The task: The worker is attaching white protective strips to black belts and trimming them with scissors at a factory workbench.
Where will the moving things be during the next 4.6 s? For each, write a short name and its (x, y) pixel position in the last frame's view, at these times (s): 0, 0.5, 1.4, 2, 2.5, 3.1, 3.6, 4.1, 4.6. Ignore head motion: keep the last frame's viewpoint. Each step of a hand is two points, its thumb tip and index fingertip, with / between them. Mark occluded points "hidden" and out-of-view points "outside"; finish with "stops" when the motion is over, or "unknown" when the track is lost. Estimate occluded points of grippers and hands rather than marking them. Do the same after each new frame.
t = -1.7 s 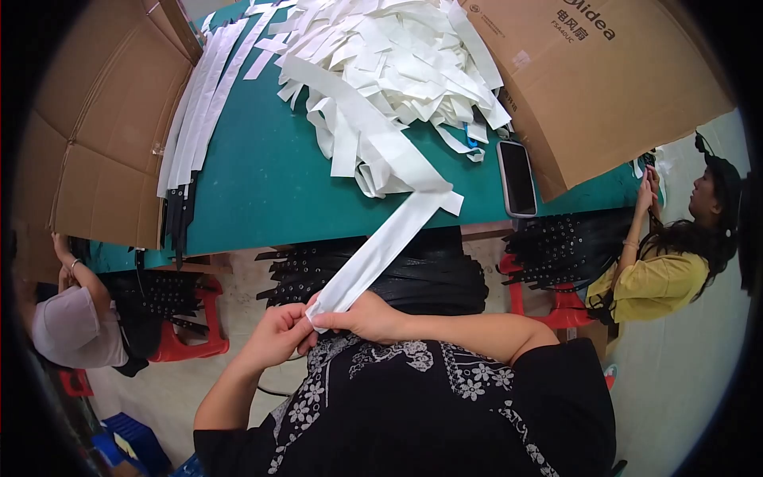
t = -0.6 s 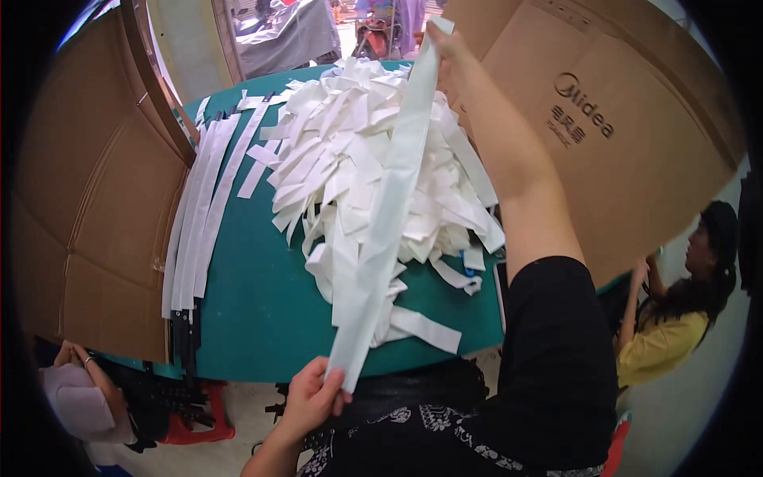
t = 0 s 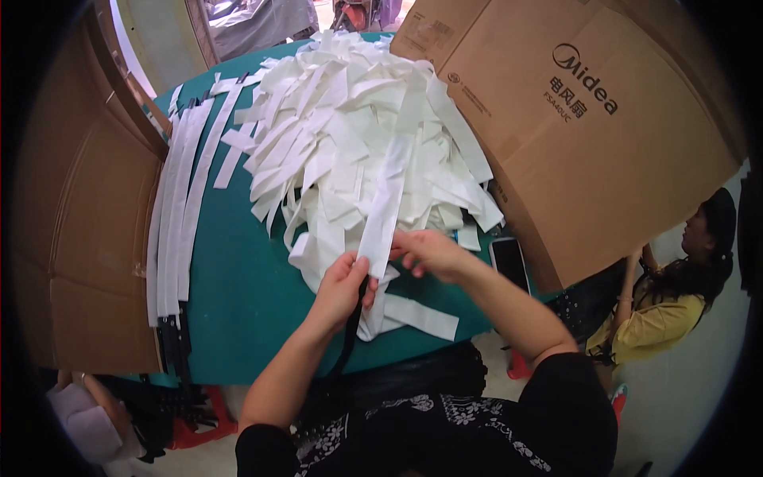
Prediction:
white fabric sleeve: (393, 173) (408, 207) (414, 188) (407, 213) (414, 207) (395, 227) (365, 239) (361, 244) (367, 241)
black belt with eyelets: (355, 312) (363, 306) (362, 309) (341, 337) (341, 323) (304, 358) (284, 388) (280, 398) (278, 407)
left hand: (365, 256)/(374, 264) (360, 319)/(373, 329) (359, 324)/(368, 332) (341, 330)/(349, 340) (336, 331)/(343, 340) (302, 367)/(310, 375) (280, 387)/(288, 391) (282, 389)/(289, 394) (279, 402)/(285, 407)
right hand: (394, 231)/(393, 249) (377, 253)/(379, 260) (370, 275)/(370, 277) (344, 322)/(335, 309) (348, 305)/(343, 300) (317, 341)/(312, 325) (287, 380)/(278, 364) (283, 391)/(275, 377) (284, 389)/(277, 374)

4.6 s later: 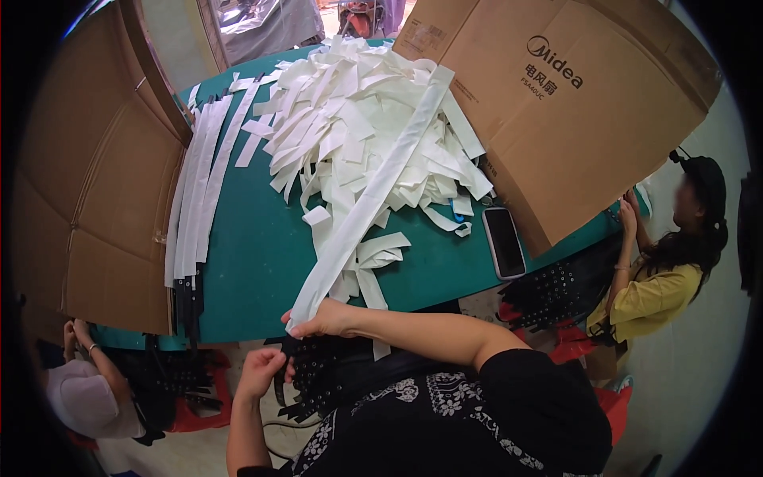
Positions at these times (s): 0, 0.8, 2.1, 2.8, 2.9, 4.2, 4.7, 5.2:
white fabric sleeve: (372, 200) (385, 225) (195, 179) hidden hidden hidden hidden hidden
black belt with eyelets: (284, 358) (382, 231) (197, 278) hidden hidden hidden hidden hidden
white fabric sleeve: hidden hidden (345, 224) (363, 213) (367, 216) (406, 192) (425, 199) (413, 200)
left hand: (285, 356)/(291, 363) (270, 337)/(276, 324) (188, 254)/(183, 253) (369, 253)/(377, 265) (374, 256)/(381, 268) (488, 345)/(487, 339) (491, 346)/(495, 340) (371, 340)/(369, 327)
right hand: (291, 337)/(286, 326) (282, 360)/(274, 327) (385, 234)/(399, 236) (378, 250)/(382, 257) (382, 252)/(387, 258) (431, 218)/(439, 224) (435, 203)/(440, 210) (432, 206)/(427, 210)

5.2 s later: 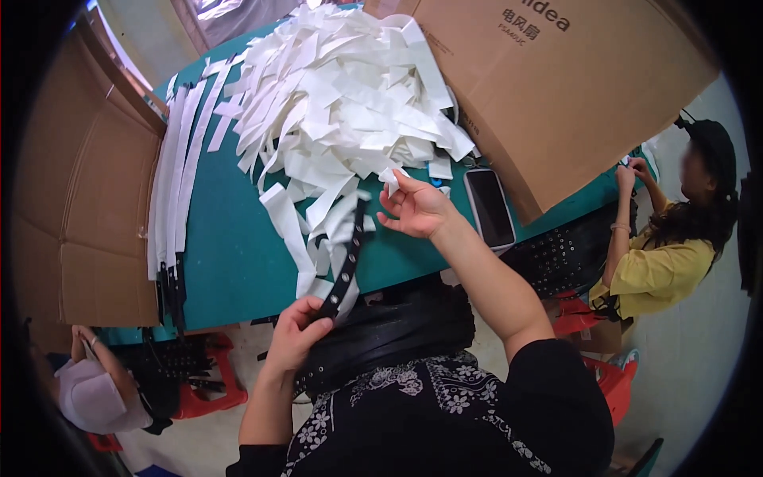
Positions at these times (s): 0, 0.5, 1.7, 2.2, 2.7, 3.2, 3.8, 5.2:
white fabric sleeve: (379, 165) (369, 178) (357, 191) (342, 211) (307, 216) (301, 211) (297, 205) (305, 229)
black belt with eyelets: (345, 272) (349, 232) (335, 263) (321, 291) (294, 314) (281, 331) (270, 341) (264, 405)
left hand: (331, 321)/(330, 307) (359, 228)/(366, 225) (334, 272)/(349, 291) (322, 298)/(328, 301) (290, 320)/(302, 325) (283, 331)/(294, 338) (272, 342)/(280, 342) (261, 396)/(270, 401)
right hand: (398, 170)/(392, 175) (379, 172)/(369, 175) (349, 210)/(345, 211) (320, 263)/(321, 257) (287, 289)/(288, 282) (277, 312)/(277, 305) (265, 326)/(265, 317) (260, 385)/(256, 370)

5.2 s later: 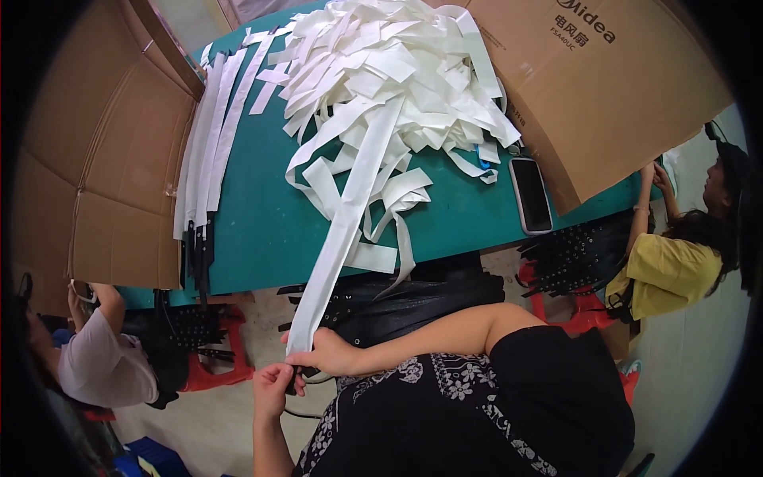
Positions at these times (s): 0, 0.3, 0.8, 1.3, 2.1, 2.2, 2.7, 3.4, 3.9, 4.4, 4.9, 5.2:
white fabric sleeve: (355, 197) (345, 216) (351, 217) (350, 224) (351, 216) (352, 218) (349, 218) (334, 244) (245, 182) (196, 132) (203, 138) (203, 138)
black belt with eyelets: (292, 379) (298, 396) (298, 397) (297, 402) (302, 399) (302, 405) (299, 405) (319, 290) (296, 185) (188, 247) hidden hidden
left hand: (289, 369)/(298, 375) (296, 390)/(302, 392) (276, 383)/(293, 385) (290, 394)/(295, 396) (296, 396)/(300, 395) (295, 392)/(299, 393) (293, 399)/(302, 404) (275, 393)/(278, 395) (208, 403)/(209, 399) (169, 212)/(175, 213) (336, 250)/(327, 245) (336, 221)/(335, 227)
right hand: (292, 357)/(288, 341) (296, 392)/(286, 376) (288, 385)/(280, 368) (299, 394)/(291, 376) (298, 392)/(287, 369) (297, 395)/(286, 372) (295, 394)/(285, 371) (290, 360)/(271, 334) outside (262, 5)/(267, 9) (385, 209)/(384, 209) (357, 231)/(370, 220)

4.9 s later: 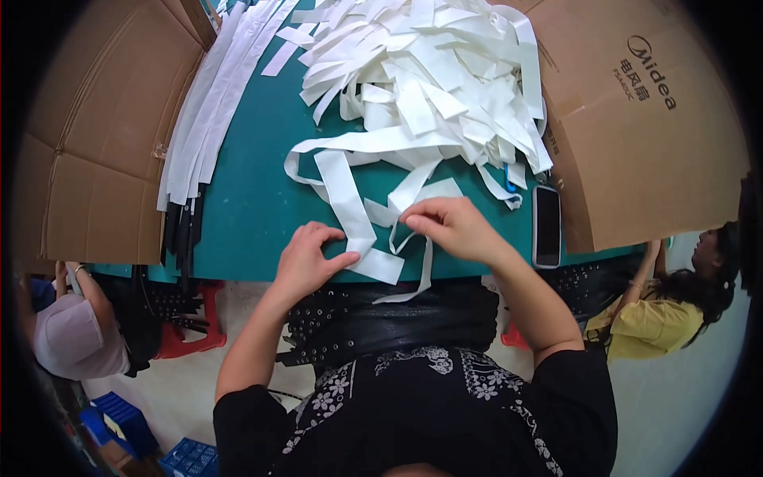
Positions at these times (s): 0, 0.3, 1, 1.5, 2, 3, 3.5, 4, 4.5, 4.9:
white fabric sleeve: (342, 194) (349, 195) (446, 138) (536, 124) (478, 110) (476, 160) (533, 187) (517, 215) (414, 226) (515, 183)
black belt with eyelets: hidden hidden hidden hidden hidden hidden hidden (484, 306) (464, 244) (461, 248)
left hand: (344, 252)/(334, 243) (352, 222)/(348, 228) (428, 35)/(439, 44) outside outside (489, 120)/(482, 125) (473, 321)/(469, 305) (462, 334)/(455, 328) (485, 204)/(489, 207) (443, 260)/(446, 270)
right hand: (411, 223)/(407, 220) (374, 240)/(388, 227) (473, 240)/(460, 223) (594, 274)/(585, 278) (530, 268)/(511, 270) (491, 240)/(484, 223) (532, 216)/(526, 225) (514, 276)/(499, 268) (433, 313)/(417, 303) (533, 220)/(521, 217)

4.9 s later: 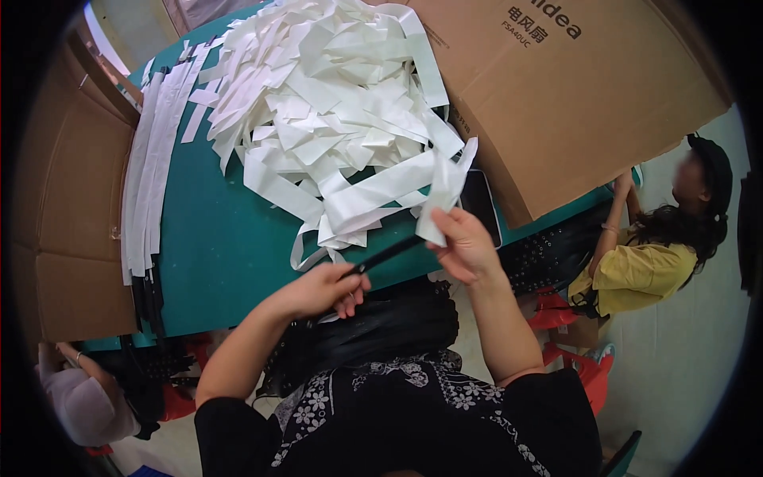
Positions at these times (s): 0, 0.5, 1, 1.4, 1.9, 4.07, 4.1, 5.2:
white fabric sleeve: (411, 179) (362, 210) (363, 220) (365, 221) (368, 244) (313, 293) (312, 289) (346, 284)
black belt with eyelets: (376, 259) (316, 290) (323, 274) (342, 289) (327, 316) (238, 420) stops
left hand: (358, 275)/(367, 283) (329, 293)/(334, 291) (323, 287)/(336, 307) (342, 303)/(348, 325) (351, 321)/(345, 330) (233, 418)/(238, 415) (235, 421)/(239, 418) (235, 409)/(242, 412)
right hand: (436, 211)/(423, 212) (362, 228)/(356, 233) (369, 233)/(361, 237) (373, 231)/(362, 234) (339, 290)/(340, 273) (239, 413)/(234, 401) (240, 412)/(235, 400) (242, 412)/(234, 392)

